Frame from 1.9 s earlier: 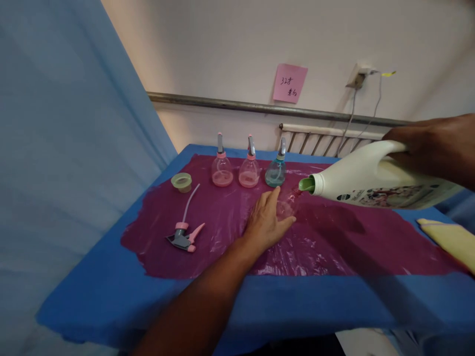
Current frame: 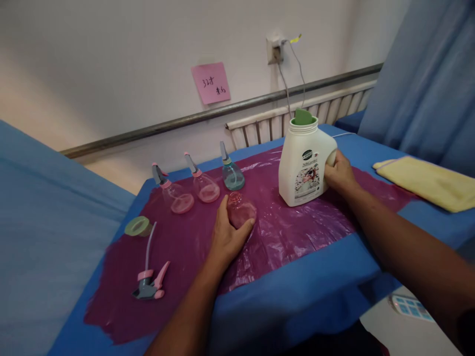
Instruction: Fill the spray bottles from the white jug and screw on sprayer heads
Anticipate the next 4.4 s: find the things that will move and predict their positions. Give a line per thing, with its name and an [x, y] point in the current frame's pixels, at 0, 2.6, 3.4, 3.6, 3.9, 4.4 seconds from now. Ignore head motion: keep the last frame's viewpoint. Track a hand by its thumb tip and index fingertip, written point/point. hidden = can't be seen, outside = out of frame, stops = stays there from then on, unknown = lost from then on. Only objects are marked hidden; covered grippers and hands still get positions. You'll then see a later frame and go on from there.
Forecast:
grey and pink sprayer head: [149, 287] [216, 142] [234, 181] [236, 189] [239, 192] [237, 195]
right hand: [314, 161]/[318, 156] [189, 167]/[193, 138] [223, 197]/[231, 186] [228, 205]/[231, 194] [233, 209]/[232, 200] [233, 205]/[240, 194]

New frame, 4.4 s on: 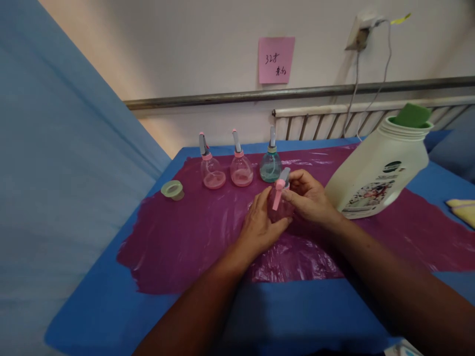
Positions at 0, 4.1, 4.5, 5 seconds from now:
clear pink spray bottle: [280, 208] hidden [269, 202] [270, 198]
grey and pink sprayer head: [282, 183] [284, 171] [283, 175] [282, 176]

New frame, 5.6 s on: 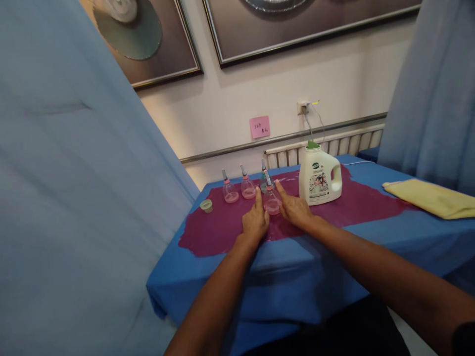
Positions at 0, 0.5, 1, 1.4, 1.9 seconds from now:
left hand: [265, 213]/[256, 190] [262, 221]/[254, 197] [258, 240]/[249, 218] [267, 246]/[264, 244] [271, 249]/[268, 254]
right hand: [281, 205]/[278, 182] [283, 210]/[276, 189] [293, 225]/[288, 210] [292, 233]/[290, 228] [293, 235]/[297, 240]

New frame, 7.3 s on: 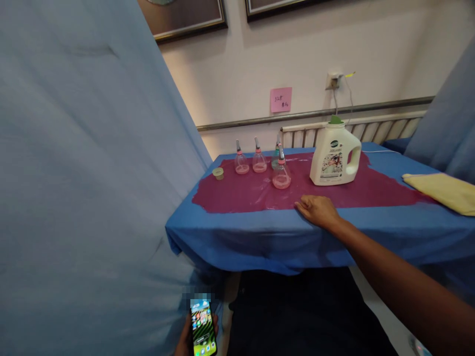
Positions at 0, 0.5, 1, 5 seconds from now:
smartphone: [203, 326] [208, 316] [204, 310] hidden
left hand: [199, 318]/[205, 313] [199, 310]/[208, 300] [195, 302]/[206, 293] unknown
right hand: [297, 203]/[304, 209] [298, 204]/[307, 210] [299, 204]/[308, 210] [292, 200]/[295, 205]

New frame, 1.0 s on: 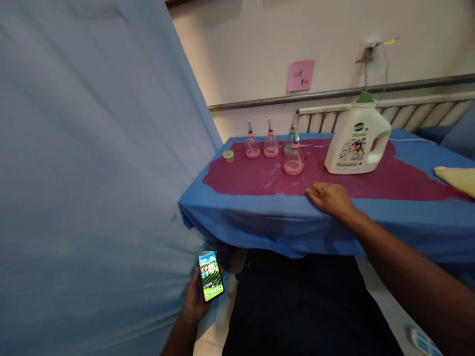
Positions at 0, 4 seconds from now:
right hand: [308, 190]/[316, 197] [301, 185]/[304, 190]

